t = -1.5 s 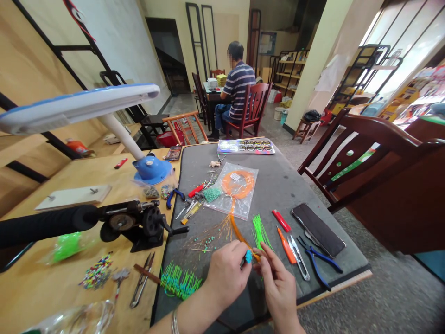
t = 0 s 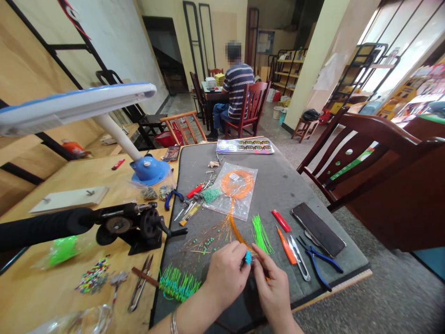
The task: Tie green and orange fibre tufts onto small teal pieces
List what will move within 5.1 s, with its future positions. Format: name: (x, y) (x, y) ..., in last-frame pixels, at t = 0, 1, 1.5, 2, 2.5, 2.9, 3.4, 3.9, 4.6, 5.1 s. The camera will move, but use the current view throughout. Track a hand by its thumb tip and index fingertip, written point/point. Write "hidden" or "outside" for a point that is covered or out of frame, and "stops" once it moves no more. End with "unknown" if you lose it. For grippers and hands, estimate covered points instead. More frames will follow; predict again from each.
teal-tipped dark bundle: (248, 259) (233, 236) (235, 239) (237, 241) (237, 242) (236, 240) (230, 233) (230, 232) (230, 229) (233, 229)
red lighter: (281, 221) (264, 227) (252, 245) (251, 246) (251, 246) (264, 232) (279, 218) stops
left hand: (244, 258)/(246, 264) (228, 237)/(231, 243) (229, 239)/(233, 246) (230, 240)/(235, 245) (230, 241)/(235, 246) (230, 239)/(233, 246) (238, 236)/(238, 241) (244, 238)/(242, 240) (244, 232)/(242, 235) (236, 234)/(238, 241)
right hand: (254, 262)/(251, 245) (263, 225)/(260, 232) (252, 227)/(249, 254) (250, 226)/(249, 253) (249, 227)/(248, 253) (263, 219)/(265, 237) (254, 226)/(253, 224) (245, 229)/(244, 232) (246, 228)/(245, 230) (240, 225)/(241, 231)

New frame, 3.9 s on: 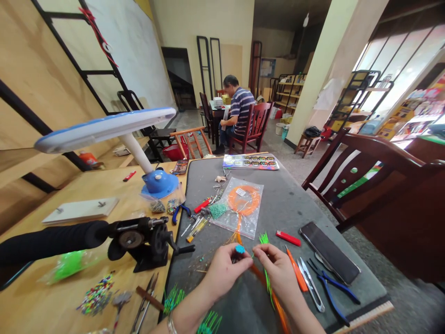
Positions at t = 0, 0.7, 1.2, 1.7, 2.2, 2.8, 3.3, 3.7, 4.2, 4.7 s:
teal-tipped dark bundle: (238, 251) (239, 247) (241, 248) (239, 245) (237, 244) (238, 244) (238, 246) (235, 248) (221, 238) (226, 238)
left hand: (253, 259)/(251, 261) (253, 252)/(250, 255) (245, 254)/(246, 261) (248, 247)/(246, 256) (248, 244)/(244, 253) (250, 244)/(248, 251) (252, 246)/(247, 256) (251, 246)/(250, 253) (232, 227)/(234, 242) (240, 236)/(243, 243)
right hand: (255, 249)/(252, 252) (255, 247)/(254, 250) (249, 244)/(249, 251) (248, 246)/(250, 254) (248, 253)/(252, 247) (248, 252)/(251, 246) (250, 251)/(252, 245) (251, 249)/(248, 245) (234, 267)/(238, 282) (247, 258)/(246, 269)

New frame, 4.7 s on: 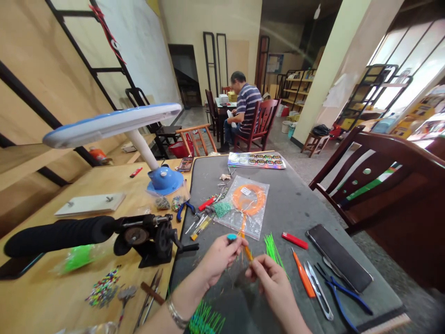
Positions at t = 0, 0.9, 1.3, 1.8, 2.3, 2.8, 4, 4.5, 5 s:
teal-tipped dark bundle: (231, 238) (220, 230) (228, 244) (219, 266) (223, 266) (209, 264) (215, 267) (214, 262) (226, 265)
green fibre strand: hidden hidden hidden hidden hidden (237, 276) hidden (238, 270) (248, 264)
left hand: (245, 237)/(247, 244) (234, 229)/(232, 234) (245, 245)/(243, 254) (222, 268)/(226, 270) (223, 271)/(224, 273) (221, 265)/(221, 269) (233, 267)/(230, 273) (235, 267)/(233, 268) (244, 270)/(245, 266)
right hand: (252, 260)/(250, 270) (239, 259)/(240, 271) (242, 257)/(238, 251) (251, 268)/(254, 278) (250, 276)/(253, 288) (237, 280)/(239, 288) (231, 273)/(232, 283) (241, 269)/(241, 264) (250, 259)/(251, 267)

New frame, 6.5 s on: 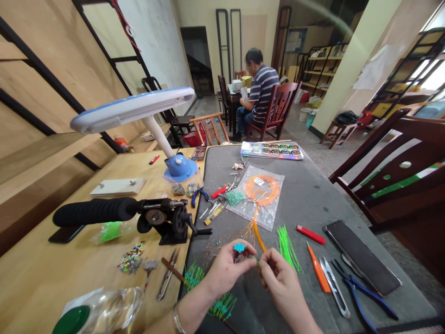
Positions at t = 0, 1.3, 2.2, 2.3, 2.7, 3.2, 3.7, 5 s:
teal-tipped dark bundle: (238, 250) (244, 264) (236, 248) (237, 250) (240, 252) (238, 248) (240, 254) (237, 248)
green fibre strand: (258, 263) (257, 256) (256, 255) (256, 256) (259, 259) (260, 254) (258, 257) hidden
left hand: (257, 262)/(255, 254) (251, 259)/(260, 250) (254, 253)/(254, 250) (254, 255)/(254, 254) (257, 259)/(258, 252) (253, 253)/(254, 255) stops
right hand: (259, 260)/(262, 271) (260, 252)/(264, 262) (257, 255)/(258, 264) (258, 257)/(258, 265) (264, 258)/(262, 266) (268, 255)/(267, 261) (260, 258)/(259, 268) (252, 260)/(257, 268)

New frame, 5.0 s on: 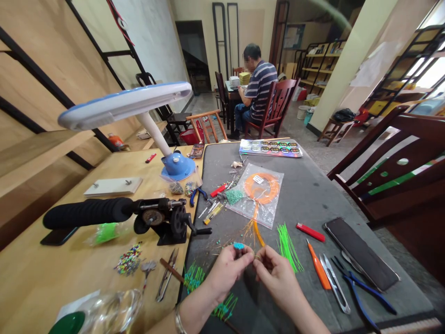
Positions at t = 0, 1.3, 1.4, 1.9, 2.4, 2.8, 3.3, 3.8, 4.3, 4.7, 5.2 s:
orange-handled needle tool: (318, 265) (318, 255) (316, 249) (265, 264) (259, 265) (265, 267) (262, 264) (259, 267) (261, 264) (262, 266) (267, 271)
right hand: (253, 259)/(258, 267) (314, 253)/(318, 261) (313, 250)/(317, 257) (266, 265)/(263, 272) (261, 268)/(254, 260) (262, 266)/(255, 256) (261, 265)/(253, 255) (263, 272)/(251, 263) (258, 264)/(254, 263) (259, 265)/(257, 267) (259, 267)/(257, 272)

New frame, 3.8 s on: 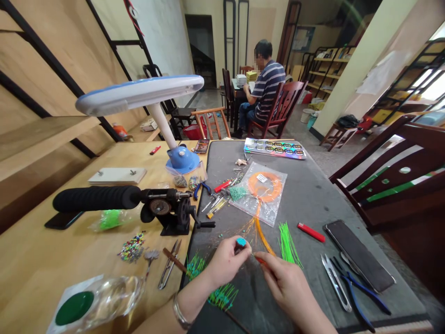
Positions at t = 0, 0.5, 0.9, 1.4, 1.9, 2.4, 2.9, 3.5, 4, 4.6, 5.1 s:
teal-tipped dark bundle: (240, 244) (243, 249) (242, 247) (242, 246) (248, 256) (275, 294) (266, 286) (257, 270) (254, 267) (251, 266) (250, 264)
orange-handled needle tool: (261, 262) (263, 259) (265, 260) (269, 266) (280, 274) (306, 311) (306, 312) (316, 270) (309, 273) stops
blue-handled long-nose pliers: (355, 285) (355, 285) (355, 285) (355, 285) (355, 285) (355, 285) (355, 285) (355, 285) (346, 278) (352, 293) (359, 304)
green fibre strand: (253, 254) (255, 253) (256, 252) (256, 255) (266, 260) hidden hidden hidden hidden hidden hidden
left hand: (254, 249)/(250, 255) (252, 249)/(253, 254) (256, 250)/(250, 257) (256, 250)/(251, 256) (261, 264)/(260, 261) (288, 308)/(297, 298) (280, 297)/(282, 297) (277, 277)/(273, 287) (275, 277)/(270, 285) (271, 275)/(267, 283) (271, 275)/(267, 284)
right hand: (265, 267)/(252, 258) (259, 259)/(255, 259) (261, 260)/(258, 262) (261, 262)/(258, 267) (272, 272)/(269, 278) (295, 307)/(287, 310) (295, 308)/(291, 318) (311, 270)/(303, 261) (345, 281)/(348, 270) (353, 303)/(352, 282) (354, 309)/(364, 293)

